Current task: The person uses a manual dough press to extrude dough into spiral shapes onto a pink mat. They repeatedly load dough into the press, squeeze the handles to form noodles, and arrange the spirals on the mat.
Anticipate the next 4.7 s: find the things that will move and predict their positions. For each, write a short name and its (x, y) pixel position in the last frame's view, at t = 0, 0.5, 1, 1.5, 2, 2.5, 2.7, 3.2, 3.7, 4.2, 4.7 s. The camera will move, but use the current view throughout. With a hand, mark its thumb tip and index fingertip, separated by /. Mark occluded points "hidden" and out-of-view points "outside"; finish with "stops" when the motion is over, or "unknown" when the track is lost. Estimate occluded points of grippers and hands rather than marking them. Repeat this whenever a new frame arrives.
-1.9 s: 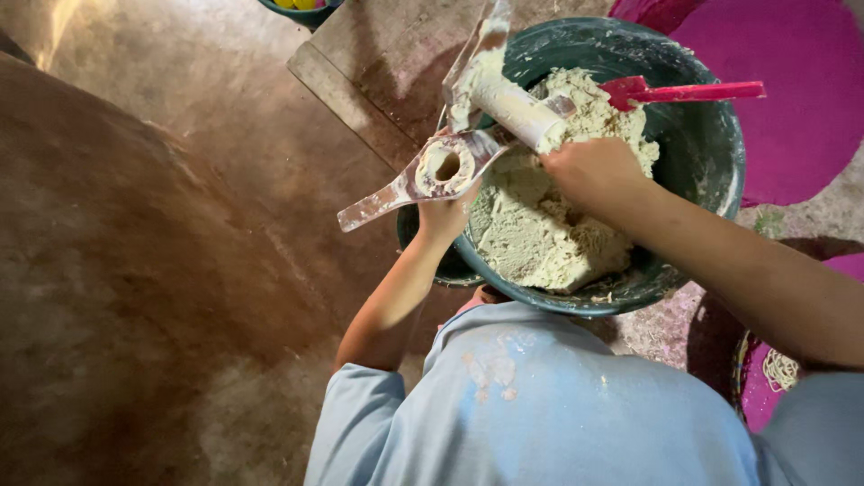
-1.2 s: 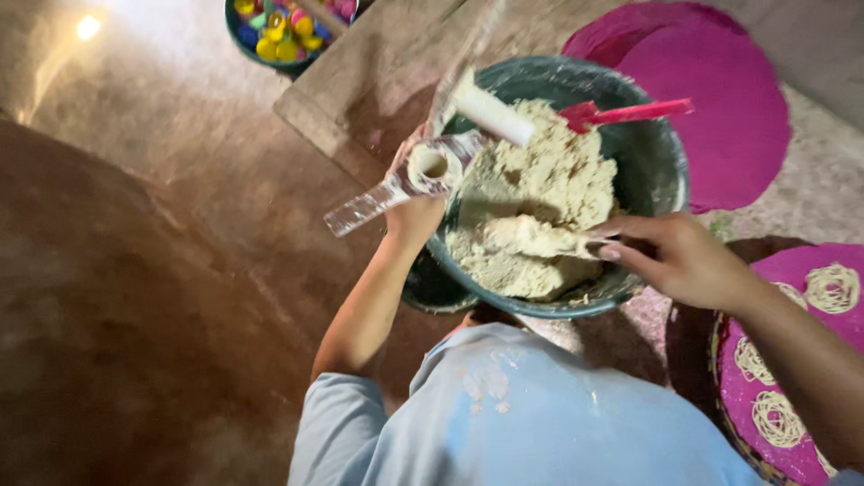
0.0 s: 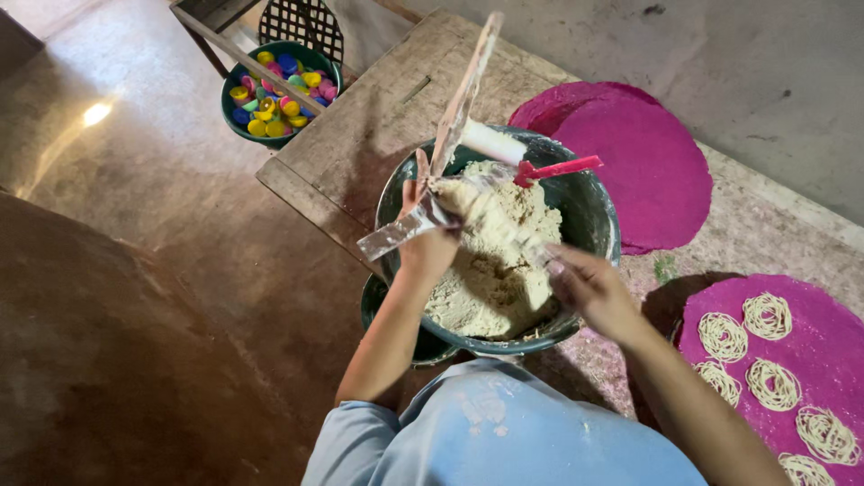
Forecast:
wooden dough press: (443, 189) (471, 216) (462, 230) (481, 244) (469, 243) (473, 226) (458, 214) (444, 193) (409, 162) (723, 407) (778, 472)
dough-covered wooden spatula: (520, 240) (538, 239) (513, 245) (498, 266) (502, 262) (492, 246) (529, 248) (516, 248) (464, 307) (466, 322) (466, 322)
left hand: (459, 201)/(453, 190) (464, 202)/(456, 212) (469, 260)/(473, 231) (481, 272)/(486, 240) (456, 264)/(462, 214) (471, 255)/(469, 207) (462, 232)/(466, 204) (463, 209)/(455, 174) (427, 202)/(421, 171) (617, 411)/(648, 370) (693, 459)/(736, 424)
right hand: (557, 268)/(539, 248) (564, 250)/(563, 245) (591, 252)/(579, 243) (554, 267)/(543, 261) (581, 272)/(571, 269) (538, 266)/(531, 251) (570, 260)/(557, 247) (537, 273)/(524, 253) (509, 324)/(498, 301) outside outside

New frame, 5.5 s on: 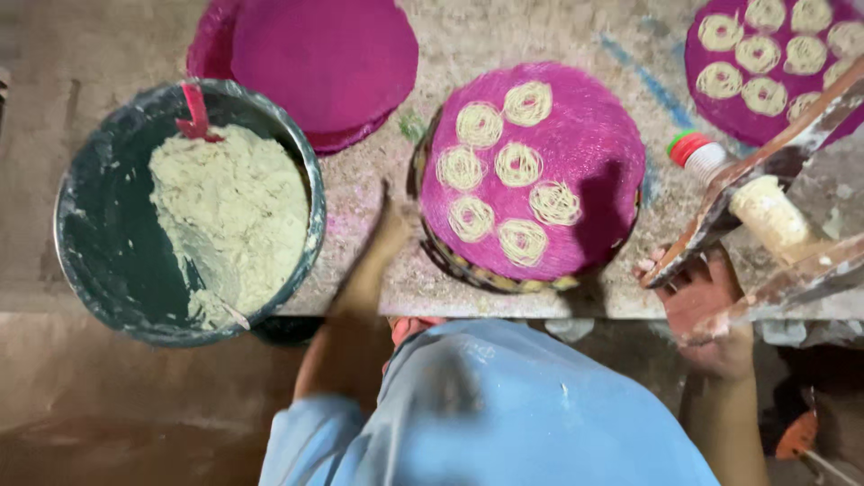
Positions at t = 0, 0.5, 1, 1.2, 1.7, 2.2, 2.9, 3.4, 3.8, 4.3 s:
wooden dough press: (767, 213) (715, 225) (592, 221) (541, 249) (556, 196) (538, 189) (556, 184) (594, 184) (603, 218) (605, 186)
left hand: (421, 195)/(406, 177) (427, 209)/(434, 205) (465, 117)/(470, 93) (429, 165)/(495, 106) (434, 140)/(459, 99) (413, 119)/(450, 99) (473, 176)/(498, 178) (457, 237)/(458, 202) (505, 126)/(556, 98) (510, 95)/(534, 93)
right hand: (743, 306)/(702, 230) (687, 329)/(672, 253) (674, 279)/(583, 266) (646, 273)/(561, 301) (622, 200)/(588, 204) (611, 216)/(611, 227) (624, 211)/(594, 227) (666, 220)/(622, 240) (685, 248)/(649, 273) (670, 212)/(662, 259)

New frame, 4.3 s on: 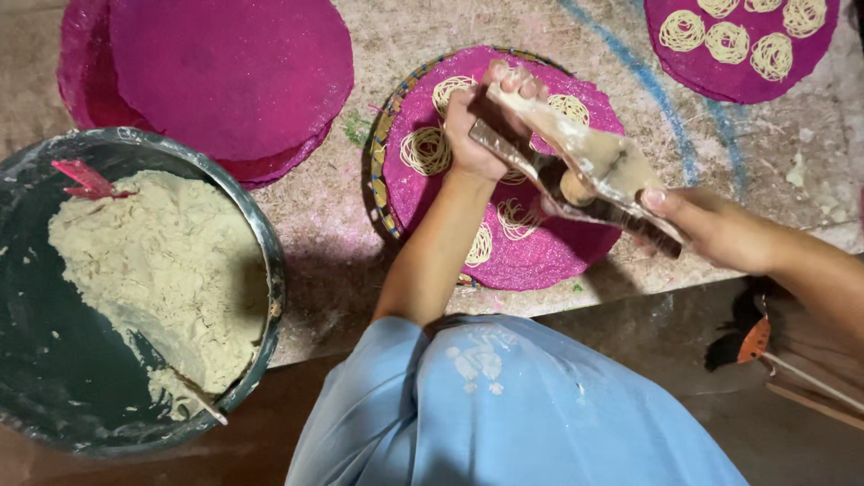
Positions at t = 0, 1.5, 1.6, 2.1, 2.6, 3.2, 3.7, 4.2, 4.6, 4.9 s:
wooden dough press: (583, 175) (645, 238) (655, 218) (649, 198) (647, 184) (654, 183) (572, 243) (560, 239) (579, 216) (574, 214)
left hand: (467, 87)/(495, 83) (503, 125)/(571, 104) (523, 106)/(555, 114) (520, 91)/(544, 109) (514, 86)/(546, 93) (530, 194)/(524, 166) (419, 145)/(463, 166) (417, 138)/(453, 163) (446, 123)/(488, 135) (487, 173)/(520, 184)
right hand: (652, 195)/(644, 236) (697, 231)/(656, 270) (691, 222)/(672, 260) (682, 206)/(675, 234) (683, 196)/(673, 211) (696, 207)/(667, 231) (621, 233)/(604, 219) (604, 231)/(602, 242) (628, 217)/(625, 199) (629, 226)/(618, 223)

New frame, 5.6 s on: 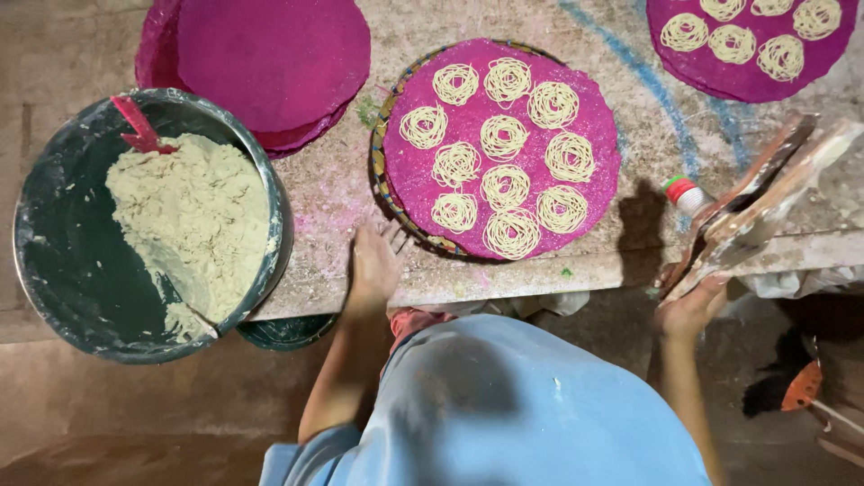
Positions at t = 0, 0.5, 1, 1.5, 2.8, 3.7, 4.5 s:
wooden dough press: (740, 216) (729, 195) (647, 205) (646, 224) stops
woven tray with pink mat: (497, 150) (497, 150) (497, 150) (497, 157) (820, 206) (499, 170) (498, 164)
dough spiral: (512, 234) (512, 234) (512, 234) (506, 234) (729, 264) (532, 247) (527, 247)
dough spiral: (455, 212) (455, 212) (455, 212) (451, 210) (707, 202) (470, 239) (470, 237)
left hand: (360, 216)/(380, 200) (340, 206)/(358, 200) (398, 191)/(403, 176) (397, 190)/(381, 161) (454, 167)/(458, 150) (377, 200)/(364, 194) (394, 229)/(373, 221)
right hand: (735, 273)/(706, 241) (722, 253)/(695, 238) (641, 234)/(679, 236) (589, 224)/(586, 205) (800, 303)/(844, 289) (610, 208)/(604, 182) (550, 238)/(543, 213)

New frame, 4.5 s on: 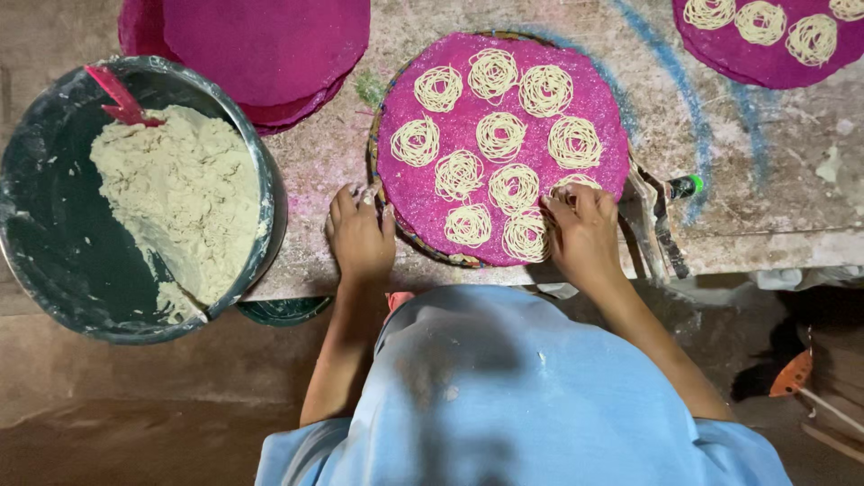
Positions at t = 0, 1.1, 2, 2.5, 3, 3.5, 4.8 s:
dough spiral: (527, 236) (527, 237) (557, 242) (530, 244) hidden hidden hidden
left hand: (391, 211)/(370, 202) (388, 213)/(376, 181) (385, 211)/(372, 192) (378, 215)/(364, 199) (374, 218)/(357, 202) (400, 220)/(395, 193) (377, 228)/(370, 218)
right hand: (552, 226)/(546, 200) (551, 246)/(543, 226) (564, 252)/(578, 232) (525, 263)/(539, 239) (472, 222)/(460, 201) (495, 225)/(492, 200) unknown

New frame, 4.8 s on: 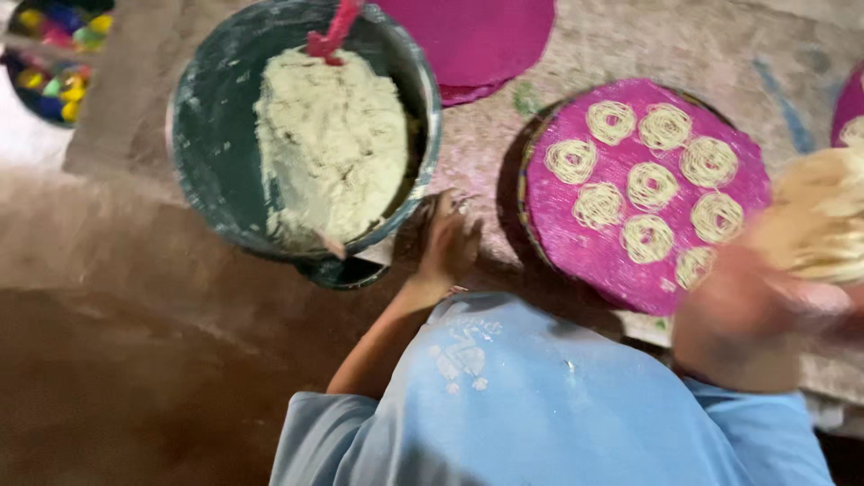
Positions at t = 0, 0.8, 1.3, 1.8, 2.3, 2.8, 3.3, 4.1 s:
wooden dough press: hidden (755, 308) (858, 262) (654, 231) (652, 225) (661, 221) (689, 217) (525, 349)
left hand: (477, 228)/(474, 216) (468, 202)/(455, 171) (608, 182)/(621, 142) (582, 122)/(579, 151) (578, 115)/(573, 145) (572, 118)/(591, 143) (587, 192)/(585, 199) (492, 336)/(538, 325)

